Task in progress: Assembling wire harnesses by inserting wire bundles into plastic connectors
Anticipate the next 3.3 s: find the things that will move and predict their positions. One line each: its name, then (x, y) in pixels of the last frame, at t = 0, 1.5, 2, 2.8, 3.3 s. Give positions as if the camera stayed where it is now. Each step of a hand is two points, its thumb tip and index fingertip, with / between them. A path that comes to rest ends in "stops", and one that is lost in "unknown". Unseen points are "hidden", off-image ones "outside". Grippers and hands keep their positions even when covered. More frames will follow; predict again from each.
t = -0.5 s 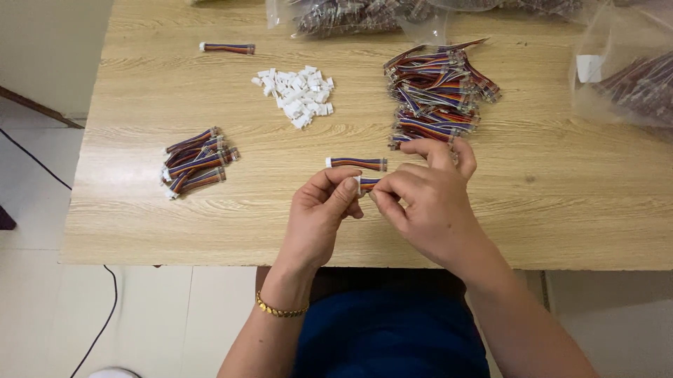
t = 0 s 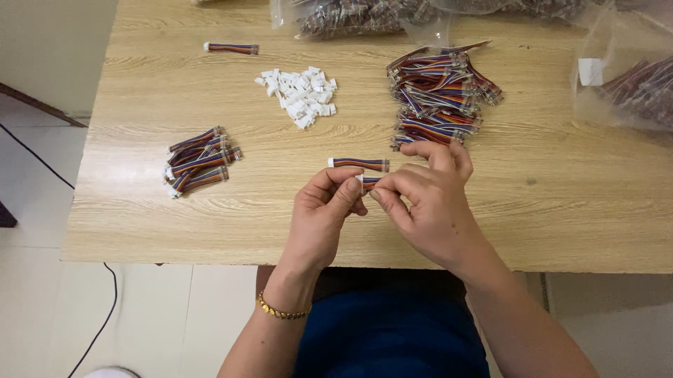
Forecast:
multicolored wire harness with white connector: (380, 184) (359, 166) (362, 167) (362, 167) hidden
multicolored wire bundle: hidden hidden hidden (422, 113) (380, 173)
left hand: (358, 178)/(361, 172) (328, 170)/(327, 160) (341, 174)/(343, 163) (358, 172)/(345, 142) (377, 177)/(386, 175)
right hand: (376, 188)/(381, 199) (467, 130)/(476, 120) (472, 121)/(490, 95) (447, 133)/(456, 110) (398, 178)/(393, 158)

